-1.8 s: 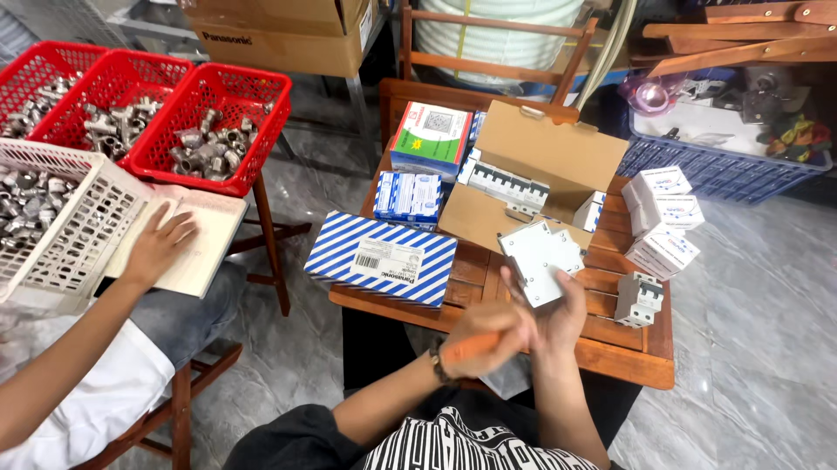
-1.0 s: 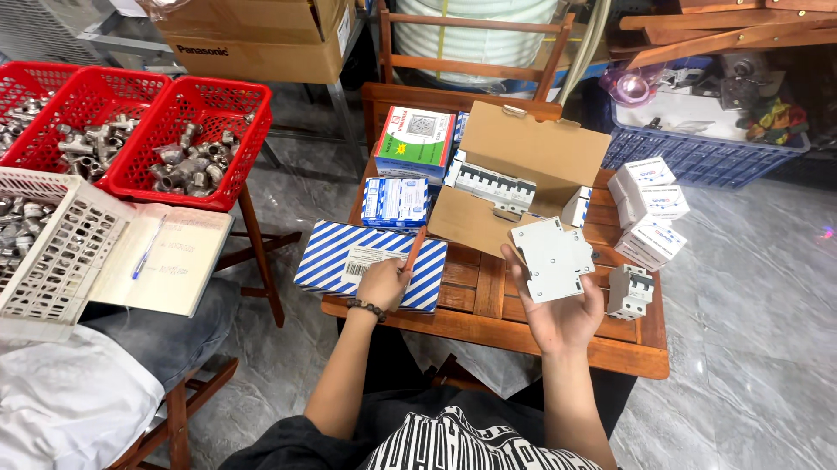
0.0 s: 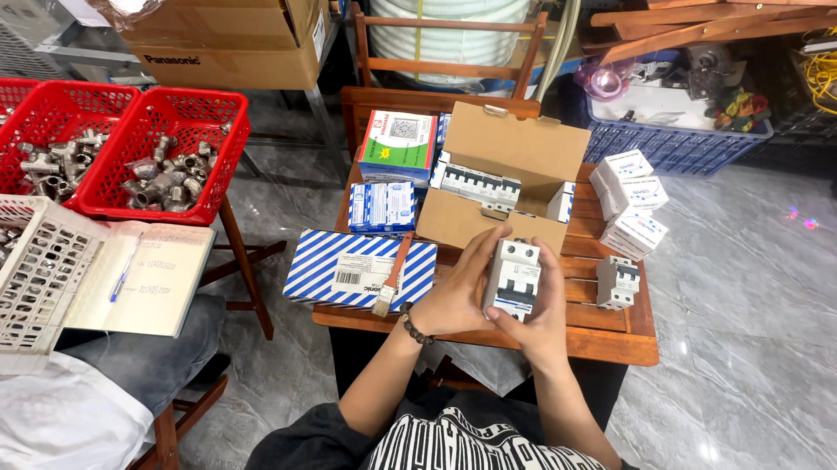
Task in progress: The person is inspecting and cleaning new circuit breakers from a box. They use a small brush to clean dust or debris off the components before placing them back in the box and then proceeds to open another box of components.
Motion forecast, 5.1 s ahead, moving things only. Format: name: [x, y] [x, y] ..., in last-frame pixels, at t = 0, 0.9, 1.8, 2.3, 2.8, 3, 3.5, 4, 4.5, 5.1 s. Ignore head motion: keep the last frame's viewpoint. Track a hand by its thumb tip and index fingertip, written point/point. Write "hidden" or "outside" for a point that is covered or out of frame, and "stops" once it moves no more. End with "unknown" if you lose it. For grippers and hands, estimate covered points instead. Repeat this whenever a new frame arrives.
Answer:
white two-pole circuit breaker: [514, 281] [521, 292] [516, 285] [518, 289] [521, 289] [521, 287] [512, 338] [525, 297] [525, 279] [524, 276]
left hand: [516, 328]/[506, 228] [524, 337]/[514, 242] [525, 335]/[508, 240] [523, 338]/[513, 245] [531, 338]/[517, 245] [528, 335]/[515, 242] [486, 368]/[534, 297] [515, 345]/[529, 250] [528, 327]/[515, 236] [526, 326]/[518, 236]
right hand: [494, 311]/[543, 243] [535, 297]/[523, 271] [516, 309]/[529, 283] [515, 314]/[525, 297] [534, 292]/[531, 264] [539, 284]/[533, 264] [535, 349]/[522, 299] [542, 323]/[534, 272] [525, 304]/[531, 272] [527, 314]/[531, 266]

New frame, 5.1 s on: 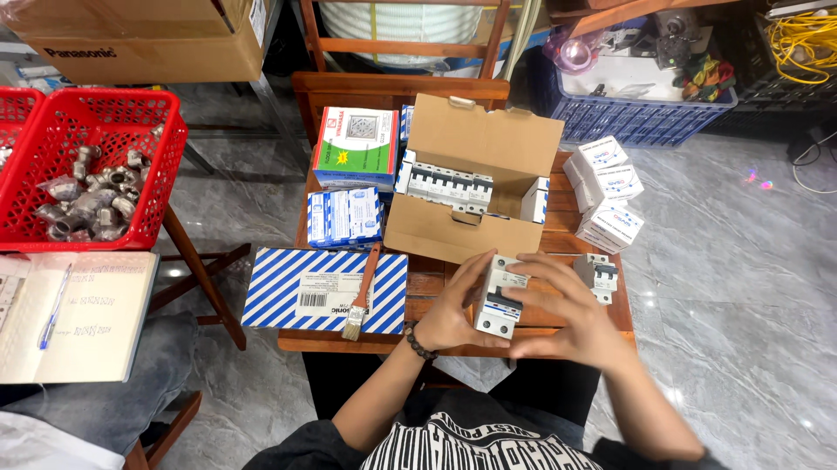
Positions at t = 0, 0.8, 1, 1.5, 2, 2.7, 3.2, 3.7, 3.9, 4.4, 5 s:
white two-pole circuit breaker: [501, 298] [519, 232] [522, 170] [508, 189] [500, 199] [502, 202] [492, 196] [497, 198] [495, 200] [495, 198] [508, 204]
left hand: [506, 348]/[493, 250] [480, 329]/[488, 246] [475, 324]/[480, 252] [453, 316]/[454, 257] [450, 315]/[454, 264] [424, 318]/[426, 288] [418, 316]/[420, 291] [423, 310]/[426, 288] [423, 311]/[426, 289] [422, 316]/[425, 292] [375, 292]/[361, 275]
right hand: [505, 341]/[507, 292] [541, 254]/[540, 211] [518, 168]/[550, 156] [498, 177]/[530, 176] [516, 189]/[515, 193] [503, 201]/[497, 185] [487, 207]/[485, 185] [487, 201]/[486, 184] [486, 195]/[481, 188] [485, 186]/[484, 179] [605, 303]/[644, 264]

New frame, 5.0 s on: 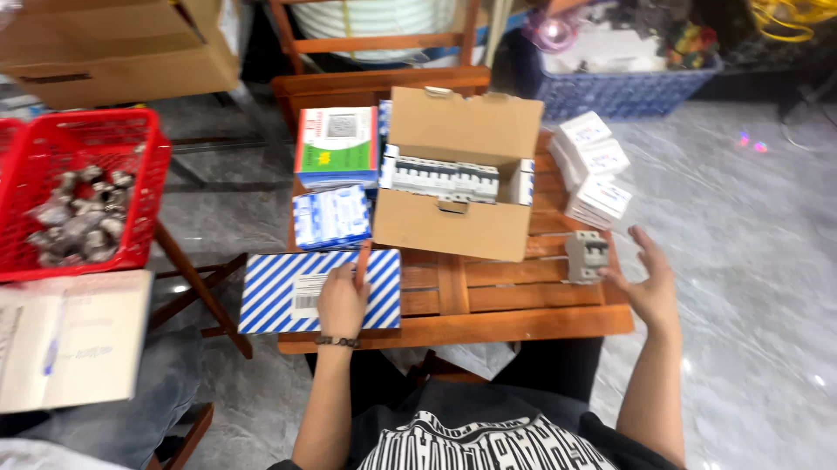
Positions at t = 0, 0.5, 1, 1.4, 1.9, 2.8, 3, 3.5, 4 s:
small brush with orange handle: [360, 277] [361, 292] [334, 290] [408, 294] [440, 318] [417, 307] [452, 331] [416, 299] [462, 305]
white two-pole circuit breaker: [587, 257] [591, 256] [612, 256] [505, 250] [498, 265] [498, 265] [507, 262] [521, 257] [520, 257]
left hand: [369, 285]/[353, 269] [369, 299]/[365, 294] [326, 284]/[343, 275] [388, 280]/[408, 280] [478, 295]/[486, 285] [450, 288]/[459, 290] [469, 305]/[470, 317] [443, 287]/[445, 301] [466, 288]/[464, 300]
right hand: [594, 274]/[629, 232] [561, 257]/[603, 233] [641, 260]/[599, 222] [552, 226]/[511, 203] [543, 233]/[499, 216] [545, 224]/[496, 203] [555, 221]/[503, 199] [555, 231]/[501, 219] [549, 237]/[509, 223]

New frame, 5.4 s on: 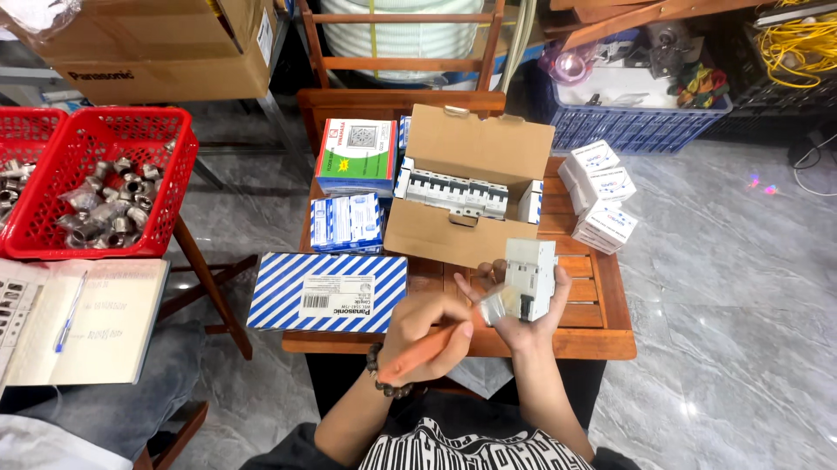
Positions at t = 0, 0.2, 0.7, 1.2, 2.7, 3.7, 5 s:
small brush with orange handle: [447, 337] [451, 351] [446, 334] [422, 291] [452, 351] [454, 354] [497, 360]
white two-pole circuit breaker: [530, 278] [530, 280] [523, 282] [524, 289] [512, 287] [500, 286] [497, 280]
left hand: [480, 322]/[476, 320] [467, 320]/[474, 319] [488, 317]/[491, 320] [457, 270]/[462, 277] [472, 332]/[470, 338] [477, 350]/[490, 333] [515, 352]/[522, 329]
right hand: [560, 261]/[516, 256] [560, 264]/[519, 260] [554, 264]/[511, 260] [554, 264]/[510, 257] [540, 279]/[509, 253] [522, 281]/[491, 265] [536, 270]/[496, 267]

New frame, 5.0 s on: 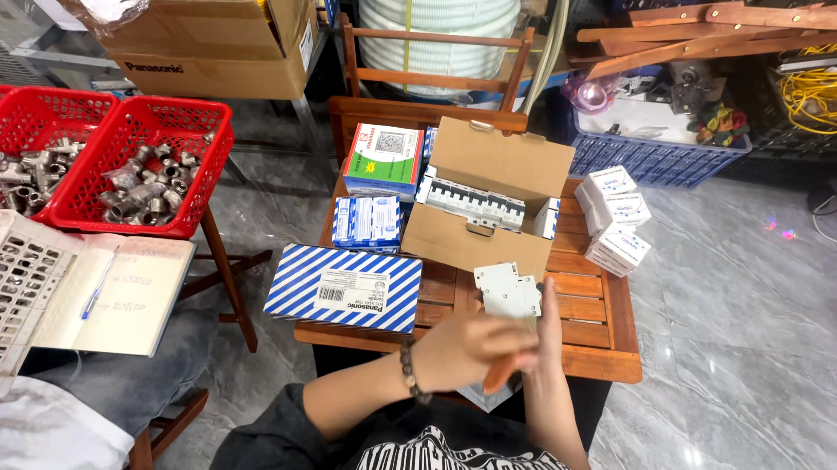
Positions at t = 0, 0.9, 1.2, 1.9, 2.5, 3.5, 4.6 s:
small brush with orange handle: [505, 363] [507, 357] [506, 393] [459, 299] [481, 364] [491, 388] [478, 368]
white two-pole circuit breaker: [507, 292] [508, 295] [500, 300] [511, 313] [520, 303] [527, 303] [535, 299]
left hand: [524, 355]/[532, 336] [532, 332]/[524, 324] [527, 351]/[527, 339] [489, 285]/[478, 284] [524, 381]/[519, 384] [510, 358]/[511, 359] [510, 332]/[522, 341]
right hand: [547, 285]/[507, 280] [552, 277]/[513, 269] [540, 275]/[505, 272] [547, 280]/[511, 274] [561, 282]/[526, 270] [536, 298]/[538, 276] [576, 284]/[545, 275]

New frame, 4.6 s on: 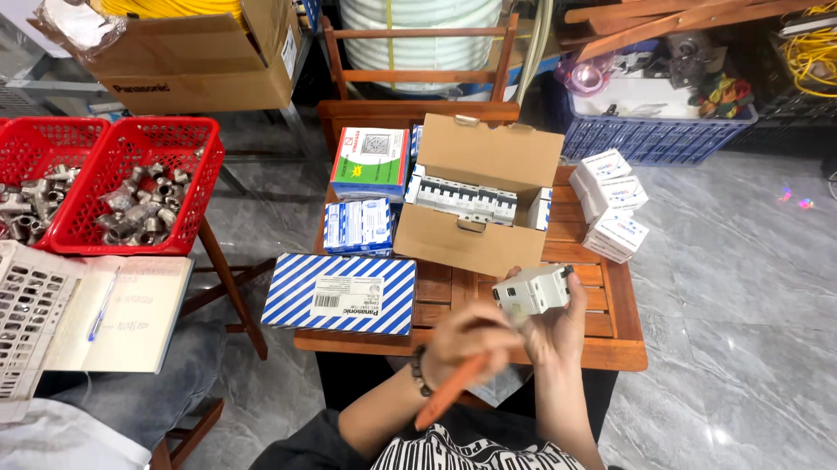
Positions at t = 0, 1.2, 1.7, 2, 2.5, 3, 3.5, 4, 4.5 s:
small brush with orange handle: [471, 368] [477, 333] [471, 333] [433, 324] [489, 344] [483, 327] [468, 315] [473, 322] [458, 308]
white two-pole circuit breaker: [532, 291] [539, 295] [508, 295] [512, 285] [528, 292] [529, 299] [526, 301] stops
left hand: [503, 328]/[515, 337] [505, 321]/[507, 283] [502, 328]/[511, 300] [464, 334]/[474, 304] [516, 330]/[504, 342] [501, 312]/[507, 314] [521, 306]/[520, 315] [514, 319]/[510, 331] [505, 302]/[505, 319]
right hand: [572, 273]/[542, 266] [585, 272]/[533, 261] [543, 273]/[503, 270] [531, 281]/[508, 274] [547, 273]/[529, 272] [550, 275]/[535, 278] [548, 281]/[530, 272] [540, 284]/[527, 277] [548, 279]/[526, 277]

